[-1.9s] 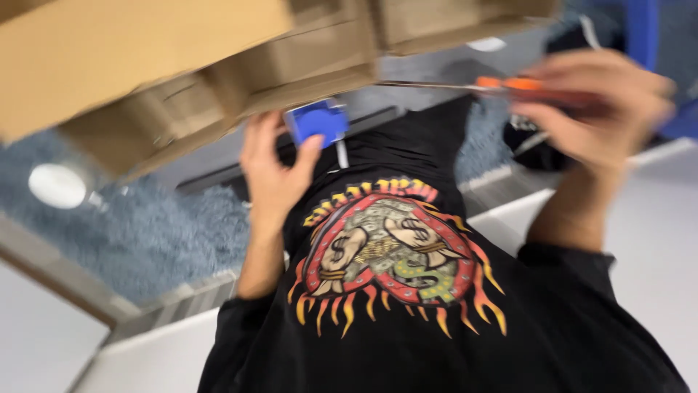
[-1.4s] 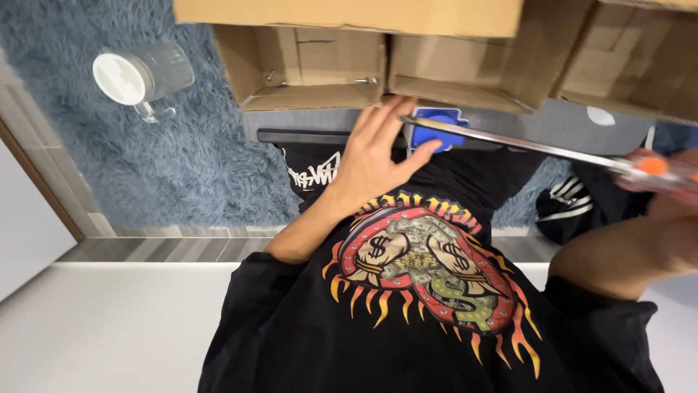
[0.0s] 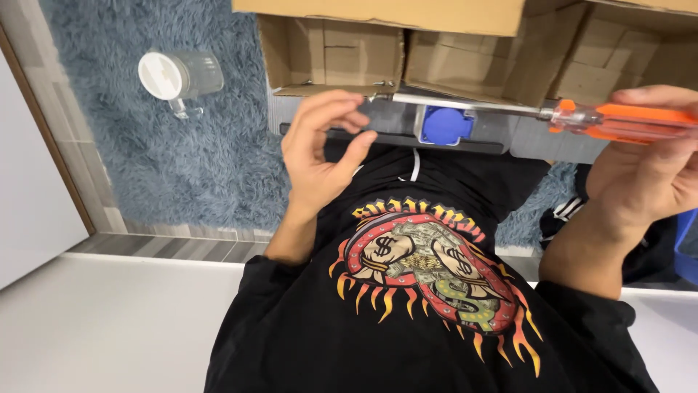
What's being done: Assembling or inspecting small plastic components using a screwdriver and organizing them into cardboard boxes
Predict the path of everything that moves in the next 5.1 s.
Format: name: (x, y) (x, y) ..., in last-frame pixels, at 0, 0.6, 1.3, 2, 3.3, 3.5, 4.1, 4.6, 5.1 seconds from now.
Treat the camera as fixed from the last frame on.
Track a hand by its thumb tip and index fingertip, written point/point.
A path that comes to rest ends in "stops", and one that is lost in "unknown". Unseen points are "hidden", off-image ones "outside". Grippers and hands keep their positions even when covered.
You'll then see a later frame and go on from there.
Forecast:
orange-handled screwdriver: (556, 115) (567, 129) (565, 129) (577, 157) (546, 171) (547, 170) (541, 168) (545, 178) (549, 175)
small metal screw: (371, 98) (391, 125) (399, 123) (432, 152) (478, 142) (478, 142) (472, 142) (473, 141) (483, 142)
left hand: (371, 131)/(354, 104) (400, 129)/(389, 122) (404, 125)/(403, 116) (434, 156)/(435, 149) (456, 144)/(457, 128) stops
right hand: (695, 139)/(687, 99) (697, 140)/(690, 112) (695, 143)/(693, 107) (692, 183)/(634, 130) (526, 196)/(631, 173) (505, 228)/(632, 180) (540, 203)/(590, 169) (603, 206)/(528, 175) (527, 192)/(607, 179)

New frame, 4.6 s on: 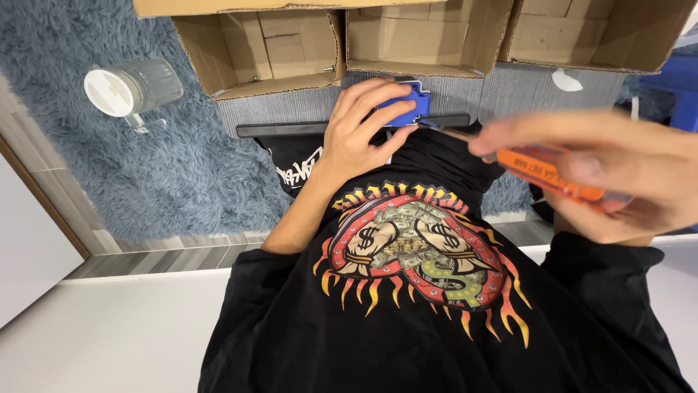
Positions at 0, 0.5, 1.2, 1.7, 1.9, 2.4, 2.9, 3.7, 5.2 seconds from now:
orange-handled screwdriver: (496, 152) (492, 150) (491, 147) (494, 151) (494, 147) (484, 154) (492, 152) (492, 155) (476, 159)
small metal screw: (418, 121) (420, 123) (421, 121) (424, 120) (423, 121) (422, 123) (424, 122) (421, 125) (426, 147)
right hand: (555, 175)/(480, 150) (475, 170)/(547, 149) (567, 178)/(532, 153) (459, 197)/(552, 159) (539, 167)/(536, 171) (487, 179)/(523, 172) (530, 188)/(529, 189) (502, 233)/(526, 169) (453, 163)/(490, 146)

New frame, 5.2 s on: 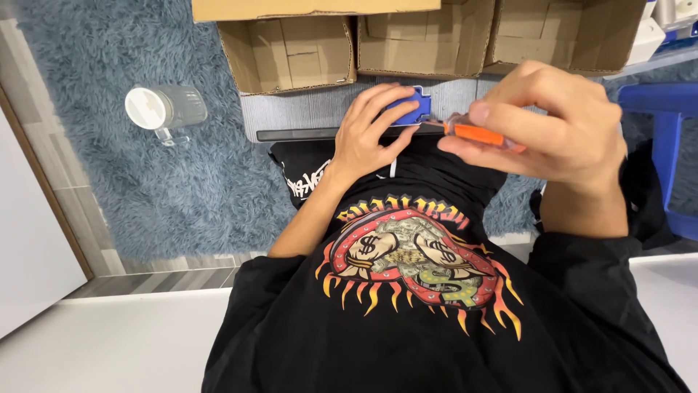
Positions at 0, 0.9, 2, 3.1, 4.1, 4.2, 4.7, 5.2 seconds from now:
orange-handled screwdriver: (462, 128) (494, 118) (349, 57) (520, 120) (524, 119) (523, 119) (517, 119) (514, 119)
small metal screw: hidden (273, 90) (288, 79) (372, 126) (376, 126) (376, 126) (374, 124) (374, 118)
left hand: (416, 121)/(416, 103) (411, 128)/(415, 107) (416, 131)/(424, 115) (372, 138)/(369, 121) (368, 133)/(367, 125) (369, 132)/(366, 126) (366, 130)/(364, 122) (366, 127)/(363, 118)
right hand: (444, 137)/(473, 111) (583, 147)/(564, 101) (386, 82)/(410, 38) (596, 129)/(644, 96) (606, 128)/(657, 91) (604, 129)/(655, 94) (593, 133)/(647, 97) (588, 134)/(645, 97)

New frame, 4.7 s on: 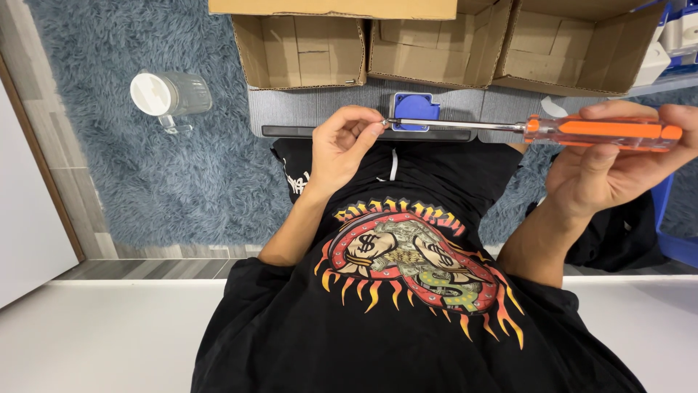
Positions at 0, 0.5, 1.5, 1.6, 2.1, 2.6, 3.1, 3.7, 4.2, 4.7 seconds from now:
orange-handled screwdriver: (534, 129) (530, 128) (559, 117) (555, 107) (517, 90) (492, 84) (494, 85) (485, 86) (486, 89) (492, 85)
small metal screw: (385, 123) (385, 118) (448, 133) (447, 117) (433, 104) (432, 103) (432, 102) (433, 102) (435, 104) hidden
left hand: (379, 129)/(378, 121) (379, 126)/(377, 116) (405, 132)/(404, 123) (408, 132)/(406, 119) (423, 135)/(411, 107) stops
right hand: (611, 148)/(669, 116) (606, 148)/(666, 116) (624, 125)/outside (613, 112)/outside (551, 100)/(626, 48) (489, 90)/(565, 30) (438, 94)/(523, 29) (462, 101)/(511, 37) (494, 99)/(512, 47) (438, 94)/(524, 29)

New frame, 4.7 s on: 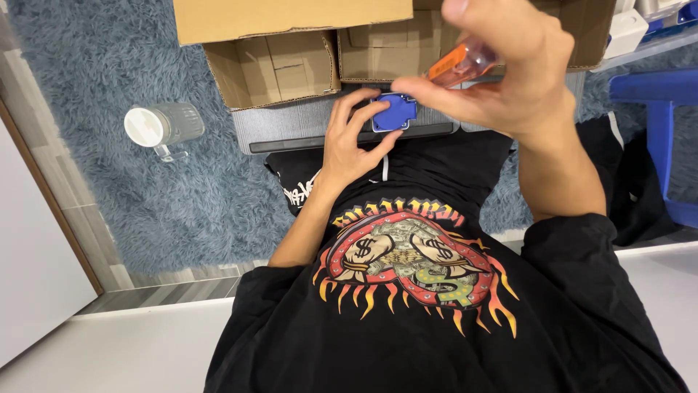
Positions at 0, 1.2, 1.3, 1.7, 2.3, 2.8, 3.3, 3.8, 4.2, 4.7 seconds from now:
orange-handled screwdriver: (445, 70) (439, 85) (442, 76) (439, 83) (434, 72) (443, 73) (443, 78) (444, 74) (440, 80) (432, 80)
right hand: (397, 86)/(462, 11) (408, 115)/(439, 40) (450, 100)/(448, 31) (420, 105)/(439, 38) (431, 82)/(441, 18) (407, 76)/(451, 15) (462, 83)/(441, 36) (404, 73)/(444, 23) (461, 85)/(441, 46) (418, 89)/(438, 48)

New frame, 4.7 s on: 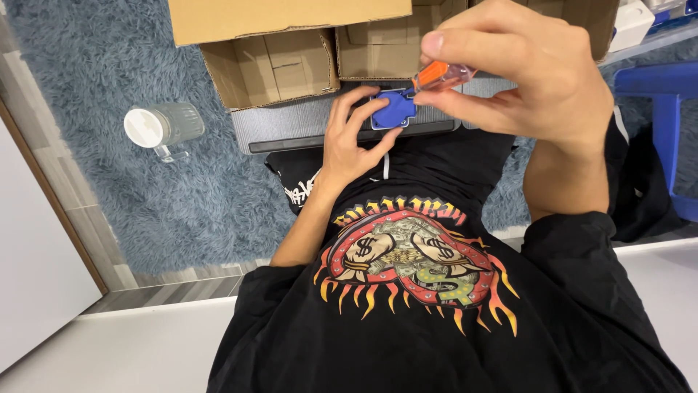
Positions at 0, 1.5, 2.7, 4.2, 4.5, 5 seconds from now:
orange-handled screwdriver: (429, 77) (321, 69) (349, 56) (477, 97) stops
small metal screw: hidden hidden (270, 82) (341, 131) stops
left hand: (398, 126)/(384, 101) (397, 133)/(375, 99) (375, 155)/(359, 122) (338, 133)/(337, 128) (344, 137)/(338, 135) (345, 137)/(337, 137)
right hand: (415, 86)/(434, 45) (340, 71)/(342, 45) (395, 50)/outside (566, 75)/(588, 40) (563, 75)/(585, 41) (565, 78)/(593, 42)

